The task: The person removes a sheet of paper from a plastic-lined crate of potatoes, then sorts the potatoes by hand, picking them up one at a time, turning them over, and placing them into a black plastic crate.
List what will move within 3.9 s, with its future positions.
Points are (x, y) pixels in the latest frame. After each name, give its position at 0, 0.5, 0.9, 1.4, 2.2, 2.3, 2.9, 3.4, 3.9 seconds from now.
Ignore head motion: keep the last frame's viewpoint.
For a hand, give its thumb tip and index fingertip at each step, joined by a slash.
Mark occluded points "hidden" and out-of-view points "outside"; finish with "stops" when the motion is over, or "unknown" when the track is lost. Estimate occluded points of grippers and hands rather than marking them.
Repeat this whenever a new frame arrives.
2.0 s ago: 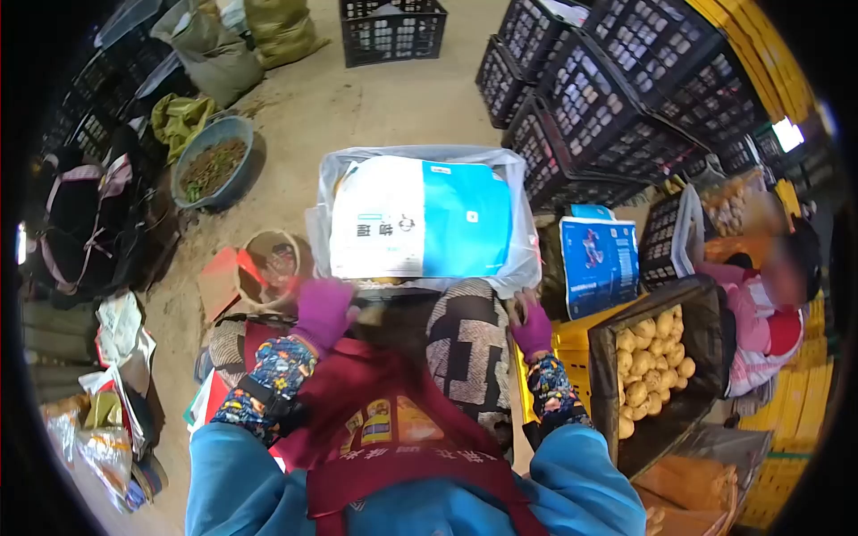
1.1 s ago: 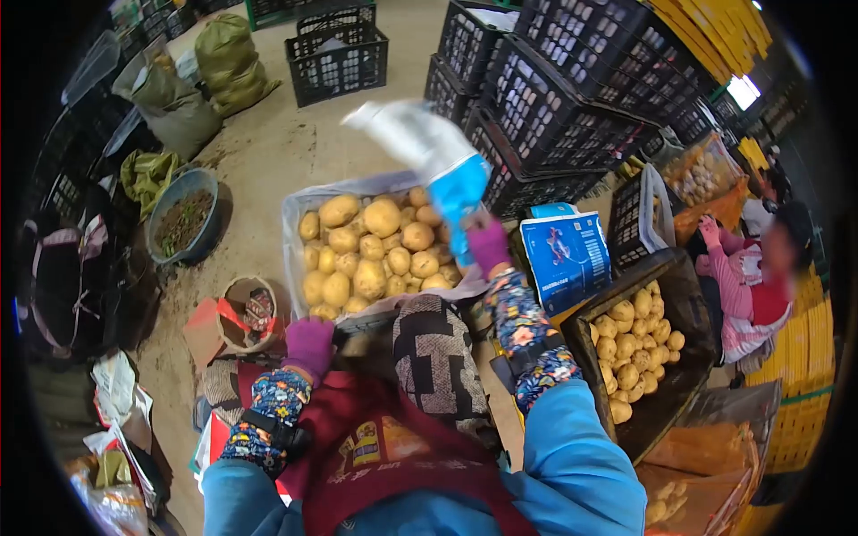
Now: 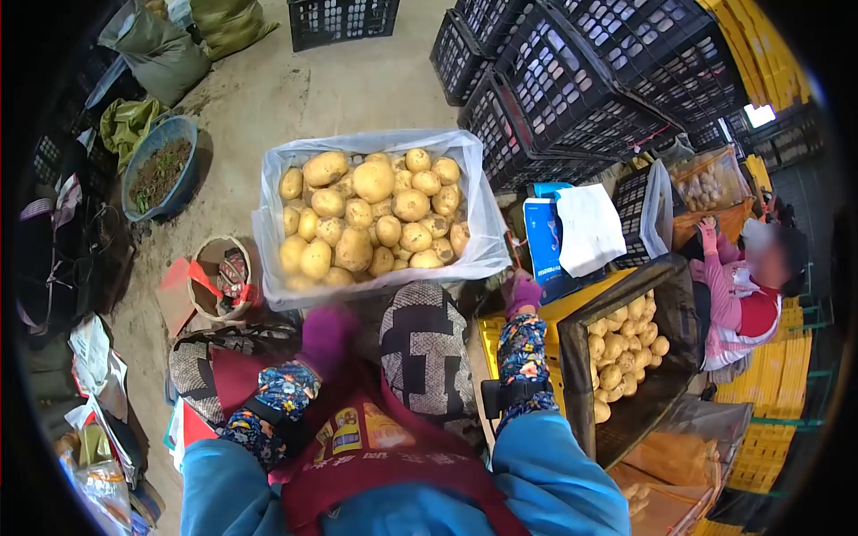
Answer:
large round yellow potato: (373, 180) (373, 180) (373, 180) (361, 176) (393, 172) (409, 184) hidden hidden hidden
oval yellow potato: (410, 204) (410, 204) (410, 204) (410, 204) (410, 204) (410, 204) (410, 204) (408, 199) (379, 181)
left hand: (356, 337)/(355, 320) (332, 306)/(328, 303) (292, 309)/(287, 303) (286, 234)/(279, 208) (378, 188)/(368, 155) (377, 179)/(378, 154) (320, 152)/(335, 146) (331, 151)/(338, 146) (397, 210)/(376, 158)
right hand: (516, 268)/(511, 273) (481, 251)/(484, 229) (498, 235)/(505, 217) (353, 192)/(367, 157) (390, 184)/(401, 152) (411, 195)/(422, 163) (592, 264)/(610, 240) (404, 192)/(407, 182) (394, 173)/(401, 156)

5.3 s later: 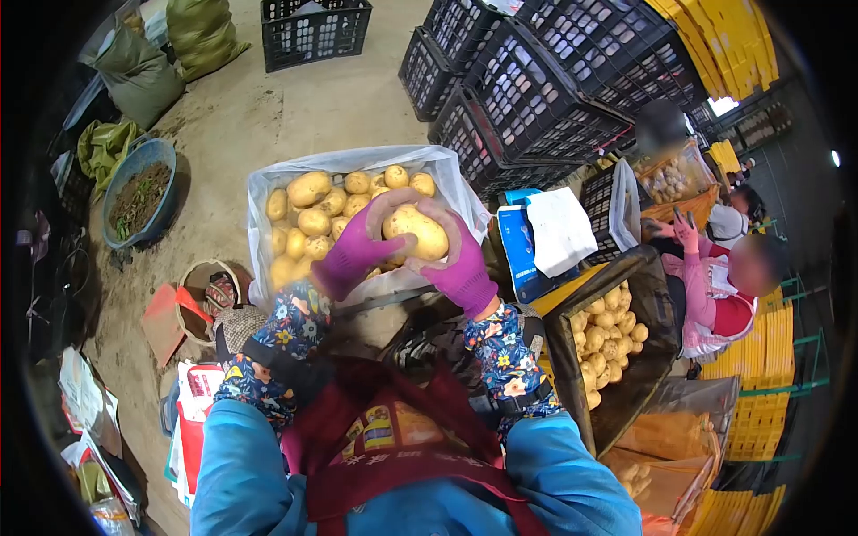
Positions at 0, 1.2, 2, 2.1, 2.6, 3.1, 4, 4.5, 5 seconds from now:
oval yellow potato: (446, 242) (446, 242) (427, 229) (405, 233) (378, 224) (398, 241) hidden hidden hidden
yellow potato: hidden (376, 245) hidden hidden hidden hidden hidden (394, 252) (359, 220)
left hand: (412, 242)/(417, 195) (404, 337)/(409, 327) (378, 237)/(390, 243) (391, 244)/(400, 228) (370, 232)/(362, 201) (377, 221)/(400, 223) (352, 213)/(361, 207) (339, 200)/(347, 196) (346, 209)/(358, 200)
right hand: (407, 261)/(425, 207) (609, 323)/(626, 307) (419, 249)/(436, 208) (395, 251)/(410, 205) (413, 198)/(408, 193) (402, 232)/(397, 213) (510, 265)/(513, 246) (389, 263)/(406, 233) (394, 214)/(390, 209)

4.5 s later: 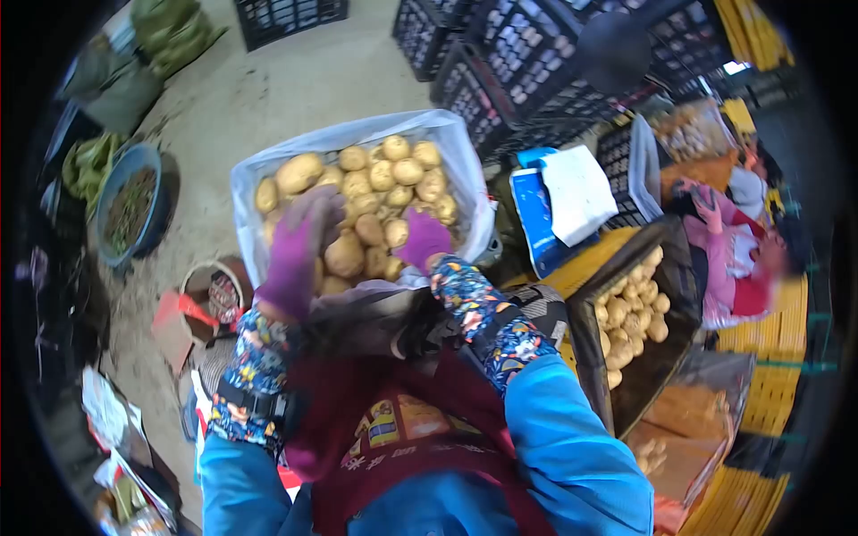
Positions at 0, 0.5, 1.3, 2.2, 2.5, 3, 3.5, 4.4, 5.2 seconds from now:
yellow potato: (398, 234) (347, 224) (327, 226) hidden hidden hidden hidden hidden hidden
round yellow potato: hidden hidden (387, 218) (653, 304) hidden hidden hidden hidden hidden
oval yellow potato: hidden hidden hidden (416, 260) (416, 260) (411, 228) (401, 233) hidden hidden
long yellow potato: hidden hidden hidden (339, 251) (339, 251) (339, 251) (339, 251) (338, 259) (375, 220)
left hand: (321, 202)/(333, 190) (330, 212)/(345, 195) (326, 218)/(321, 195) (389, 300)/(389, 279) (399, 333)/(399, 318) (391, 248)/(384, 227) (400, 269)/(386, 201) (239, 198)/(249, 183) (373, 253)/(359, 208)
right hand: (395, 246)/(410, 212) (392, 201)/(388, 194) (403, 200)/(384, 190) (648, 302)/(667, 283) (440, 242)/(444, 215) (413, 257)/(413, 203) (435, 204)/(413, 193) (320, 250)/(348, 217) (387, 239)/(390, 192)

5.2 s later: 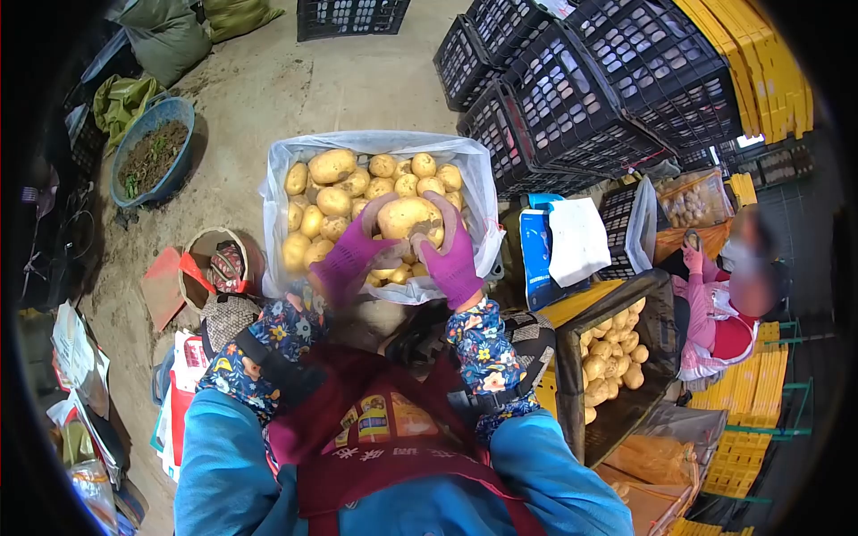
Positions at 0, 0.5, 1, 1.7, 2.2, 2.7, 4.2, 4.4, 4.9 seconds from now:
long yellow potato: (409, 218) (396, 205) (605, 308) hidden hidden hidden hidden hidden hidden
dirt-spotted yellow potato: hidden hidden (417, 246) (369, 199) (306, 173) (249, 174) (359, 246) (373, 241) (584, 303)
large yellow potato: hidden hidden hidden hidden hidden (331, 199) (391, 189) (431, 199) (613, 324)
left hand: (408, 243)/(400, 203) (386, 227)/(381, 188) (321, 179)/(326, 164) (286, 174)/(298, 165) (295, 175)/(305, 159) (251, 164)/(258, 161) (357, 194)/(386, 214) (372, 224)/(382, 201) (387, 203)/(397, 180)
right hand: (418, 236)/(430, 195) (402, 219)/(425, 178) (601, 317)/(623, 292) (364, 213)/(371, 183) (320, 197)/(321, 152) (327, 210)/(344, 188) (416, 172)/(402, 161) (424, 208)/(418, 179) (595, 303)/(603, 287)

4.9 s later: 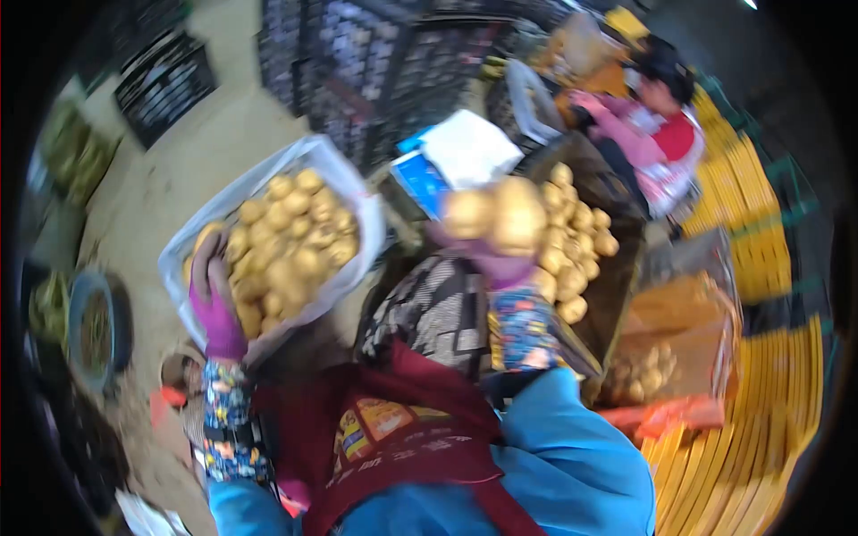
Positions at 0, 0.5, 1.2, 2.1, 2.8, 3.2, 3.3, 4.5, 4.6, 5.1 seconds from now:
dirt-spotted yellow potato: hidden (255, 281) (253, 269) (212, 277) (247, 265) hidden hidden hidden hidden hidden
round yellow potato: hidden (273, 296) hidden (291, 292) (272, 289) (275, 262) (275, 268) hidden hidden hidden
large yellow potato: hidden hidden hidden hidden hidden hidden hidden (237, 324) (240, 317) (168, 300)
left hand: (216, 260)/(220, 235) (144, 294)/(156, 278) (214, 271)/(240, 259) (183, 272)/(192, 260) (227, 266)/(223, 241) (265, 275)/(258, 243) (259, 277)/(254, 244) (145, 293)/(147, 274) (148, 294)/(149, 276) (154, 300)/(163, 284)
right hand: (479, 208)/(485, 186) (252, 275)/(263, 247) (242, 248)/(237, 233) (284, 302)/(278, 282) (267, 302)/(244, 261) (277, 267)/(277, 225) (277, 260)/(278, 221) (236, 335)/(236, 302) (236, 332)/(231, 302) (210, 260)/(205, 257)

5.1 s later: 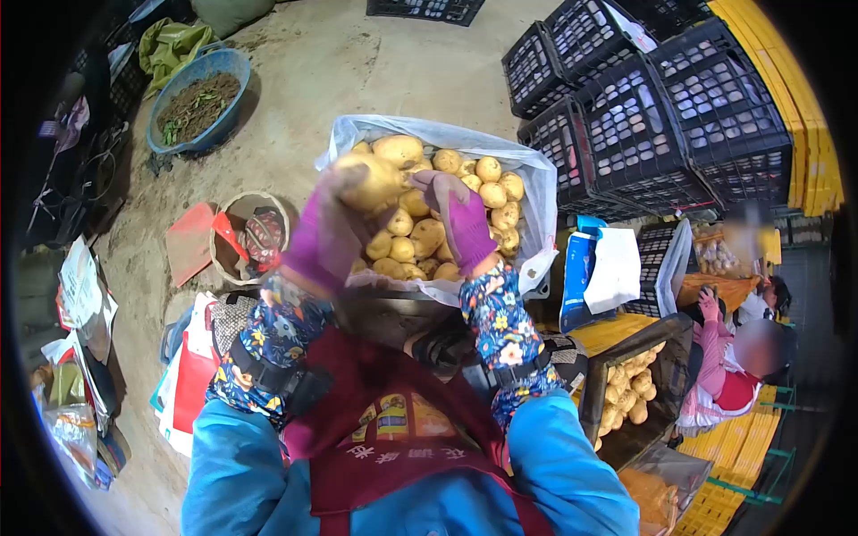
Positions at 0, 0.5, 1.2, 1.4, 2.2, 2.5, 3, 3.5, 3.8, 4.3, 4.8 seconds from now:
large yellow potato: (367, 181) (324, 160) (513, 261) (613, 312) hidden hidden hidden hidden hidden hidden hidden
round yellow potato: hidden (381, 197) (546, 248) (642, 318) hidden hidden hidden hidden hidden hidden hidden
large round yellow potato: hidden hidden hidden hidden hidden hidden (615, 422) (648, 352) (531, 265) (508, 269) (528, 270)
left hand: (355, 166)/(371, 159) (293, 136)/(313, 132) (514, 264)/(534, 232) (477, 191)/(484, 166) (462, 203)/(462, 181) (449, 211)/(450, 190) (462, 224)/(461, 200) (573, 296)/(574, 282) (512, 266)/(518, 241) (483, 260)/(490, 250) (497, 232)/(484, 245)
right hand: (431, 187)/(420, 175) (384, 201)/(384, 180) (492, 254)/(533, 226) (594, 307)/(617, 288) (620, 422)/(622, 415) (635, 419)/(642, 415) (613, 424)/(624, 415) (660, 382)/(658, 323) (549, 295)/(543, 238) (523, 296)/(514, 241) (557, 289)/(536, 243)

